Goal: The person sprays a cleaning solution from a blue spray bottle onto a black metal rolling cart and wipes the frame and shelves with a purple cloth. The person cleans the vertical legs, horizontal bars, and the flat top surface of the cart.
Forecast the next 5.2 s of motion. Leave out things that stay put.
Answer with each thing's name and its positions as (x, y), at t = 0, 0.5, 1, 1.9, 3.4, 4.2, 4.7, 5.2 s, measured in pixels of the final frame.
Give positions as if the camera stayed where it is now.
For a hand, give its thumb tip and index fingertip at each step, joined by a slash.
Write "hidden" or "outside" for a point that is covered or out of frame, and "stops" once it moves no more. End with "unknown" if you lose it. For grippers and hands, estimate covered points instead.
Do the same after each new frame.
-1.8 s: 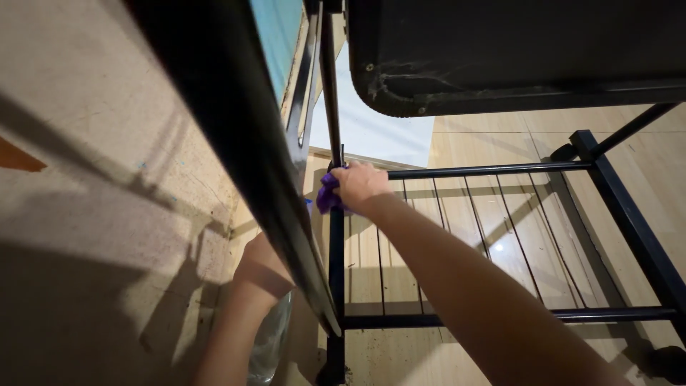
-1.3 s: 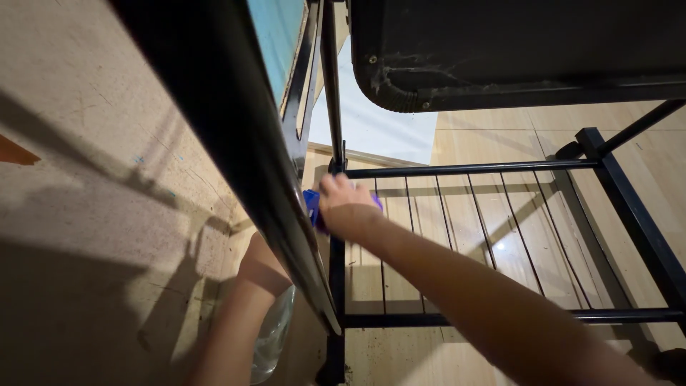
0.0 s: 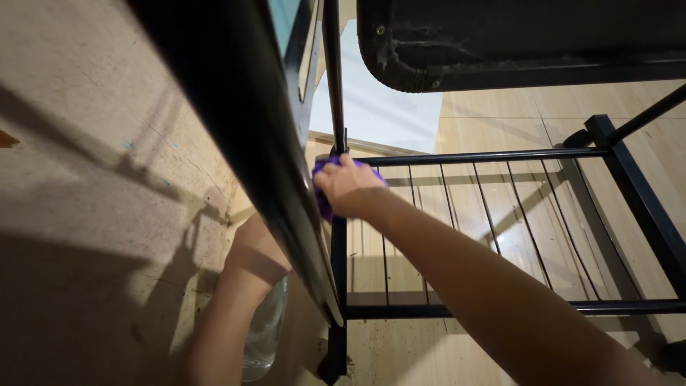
purple cloth: (341, 182) (364, 286) (328, 247) (381, 283) (348, 333) (387, 272) (391, 330) (439, 278)
clear spray bottle with blue nozzle: (268, 298) (262, 319) (258, 335) outside outside outside outside outside
left hand: (313, 214)/(309, 235) (304, 257)/(293, 247) (294, 280)/(285, 276) (322, 350)/(305, 321) (342, 359)/(328, 344) (353, 359)/(338, 346) (373, 348)/(359, 342) (380, 346)/(365, 336)
right hand: (330, 206)/(318, 181) (359, 267)/(331, 262) (333, 275)/(306, 266) (395, 308)/(365, 307) (361, 332)/(349, 316) (377, 277)/(369, 266) (393, 339)/(388, 313) (442, 276)/(437, 251)

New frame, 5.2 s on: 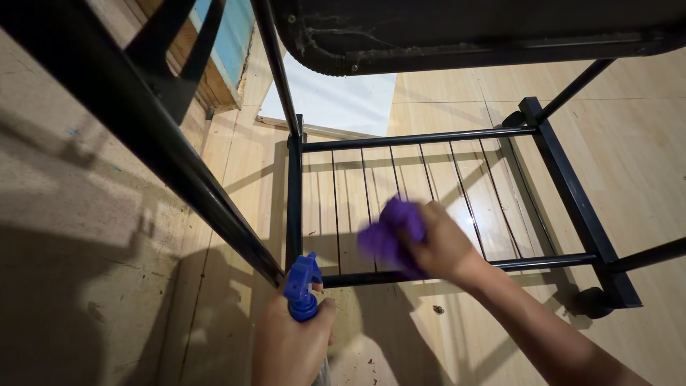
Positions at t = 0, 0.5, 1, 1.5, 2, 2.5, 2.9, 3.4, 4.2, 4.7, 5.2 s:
purple cloth: (393, 236) (386, 273) (408, 242) (414, 278) (418, 275) (456, 282) (472, 245) (473, 266) (428, 286) (549, 256) (486, 266)
clear spray bottle with blue nozzle: (302, 339) (317, 336) (334, 326) (366, 319) (376, 310) (381, 301) (386, 302) (391, 299) (391, 300) (381, 298) (357, 298)
left hand: (334, 297)/(322, 290) (347, 293)/(333, 281) (362, 287)/(352, 281) (394, 280)/(385, 270) (399, 274)/(396, 255) (406, 262)/(403, 250) (413, 260)/(410, 254) (418, 261)/(412, 251) (424, 262)/(414, 250) (415, 260)/(404, 246) (389, 252)/(378, 240)
right hand: (395, 234)/(391, 211) (390, 284)/(386, 256) (403, 252)/(403, 242) (423, 288)/(420, 266) (425, 288)/(420, 266) (457, 293)/(458, 259) (479, 257)/(481, 236) (484, 272)/(487, 256) (433, 313)/(428, 273) (572, 251)/(593, 220) (501, 284)/(495, 250)

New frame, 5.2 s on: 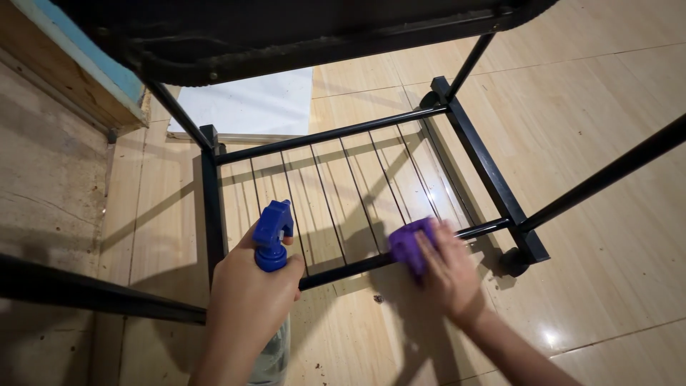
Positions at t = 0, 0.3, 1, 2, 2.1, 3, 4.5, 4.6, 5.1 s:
purple cloth: (414, 246) (326, 267) (286, 299) (313, 214) (305, 187) (355, 221) (366, 152) (370, 158) (422, 216)
clear spray bottle with blue nozzle: (269, 307) (255, 308) (244, 307) (250, 296) (249, 296) (268, 292) (281, 286) (281, 284) (285, 280)
left hand: (298, 253)/(289, 242) (285, 251)/(276, 244) (272, 252)/(264, 244) (277, 243)/(269, 235) (276, 248)/(268, 236) (293, 244)/(289, 236) (309, 244)/(302, 238) (308, 244)/(302, 241) (314, 240)/(309, 230)
right hand: (430, 260)/(418, 229) (343, 286)/(327, 254) (286, 324)/(273, 297) (322, 214)/(325, 207) (310, 184)/(319, 177) (355, 215)/(366, 219) (367, 150)/(378, 145) (369, 156)/(378, 154) (425, 218)/(434, 206)

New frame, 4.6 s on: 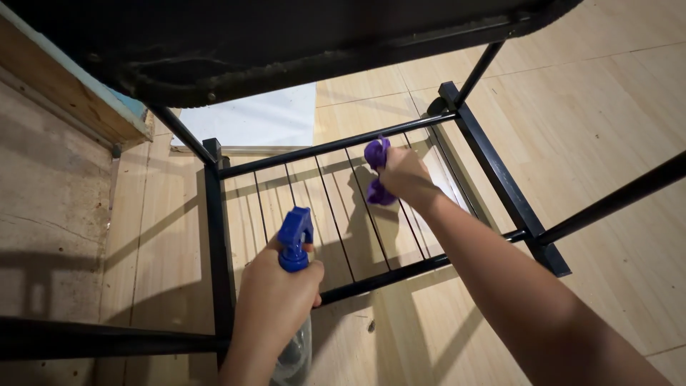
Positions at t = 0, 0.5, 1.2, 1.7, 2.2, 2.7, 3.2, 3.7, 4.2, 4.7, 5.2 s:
purple cloth: (378, 169) (433, 229) (412, 168) (463, 232) (427, 147) (449, 210) (298, 286) (279, 187) (284, 270) (245, 194) (244, 246)
clear spray bottle with blue nozzle: (292, 305) (296, 300) (299, 300) (303, 300) (297, 297) (275, 309) (245, 314) (241, 313) (238, 338) (228, 365) (221, 350)
left hand: (319, 262)/(312, 259) (324, 259)/(319, 248) (326, 260)/(320, 255) (334, 263)/(325, 255) (323, 260)/(314, 255) (301, 265)/(293, 259) (266, 264)/(257, 259) (265, 267)/(253, 257) (262, 286)/(254, 276) (260, 318)/(241, 287) (250, 297)/(233, 266)
right hand: (377, 167)/(386, 165) (436, 232)/(445, 219) (420, 170)/(424, 162) (468, 229)/(480, 212) (430, 147)/(433, 136) (452, 204)/(458, 204) (300, 277)/(309, 274) (285, 183)/(288, 185) (268, 268)/(293, 265) (247, 189)/(260, 190) (256, 288)/(268, 276)

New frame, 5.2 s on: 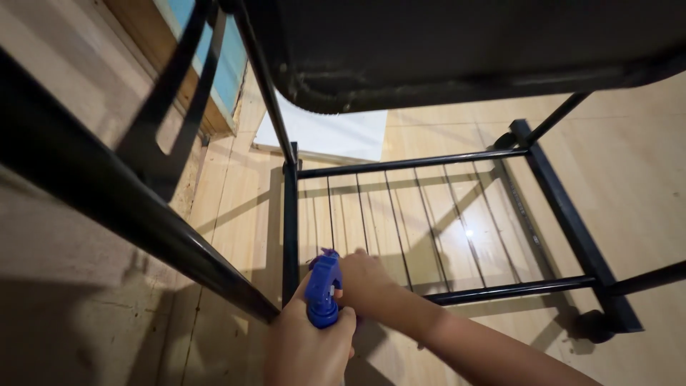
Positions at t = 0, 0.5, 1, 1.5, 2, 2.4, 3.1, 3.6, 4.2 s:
purple cloth: (325, 254) (448, 263) outside hidden hidden hidden hidden hidden hidden
clear spray bottle with blue nozzle: (322, 345) (368, 344) hidden hidden hidden hidden hidden hidden hidden
left hand: (350, 303)/(332, 272) (408, 291)/(386, 260) unknown
right hand: (333, 295)/(342, 286) (459, 215)/(415, 233) outside/(678, 223) unknown

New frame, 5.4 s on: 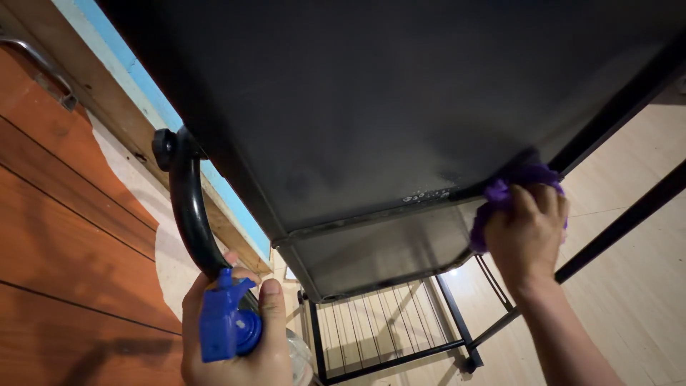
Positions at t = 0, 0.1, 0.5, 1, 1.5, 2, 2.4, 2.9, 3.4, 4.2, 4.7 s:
purple cloth: (514, 202) (498, 212) (393, 232) (421, 253) (380, 218) (333, 239) (367, 239) (319, 324) (312, 271) (313, 278) (367, 262)
clear spray bottle with blue nozzle: (253, 341) (252, 342) (249, 340) (243, 344) (242, 351) (251, 351) (249, 350) (249, 350) (247, 352) (247, 360) (251, 361)
left hand: (273, 287)/(251, 280) (270, 288)/(250, 278) (271, 285)/(254, 279) (262, 290)/(242, 284) (264, 296)/(245, 285) (269, 297)/(250, 290) (268, 296)/(253, 290) (266, 299)/(249, 291) (266, 298)/(247, 289) (264, 302)/(250, 297) (269, 305)/(251, 293)
right hand: (507, 206)/(507, 189) (484, 212)/(483, 195) (368, 245)/(371, 221) (452, 266)/(444, 245) (371, 244)/(374, 211) (329, 278)/(315, 251) (342, 271)/(337, 246) (329, 308)/(319, 282) (300, 291)/(298, 256) (311, 298)/(302, 256) (369, 278)/(355, 241)

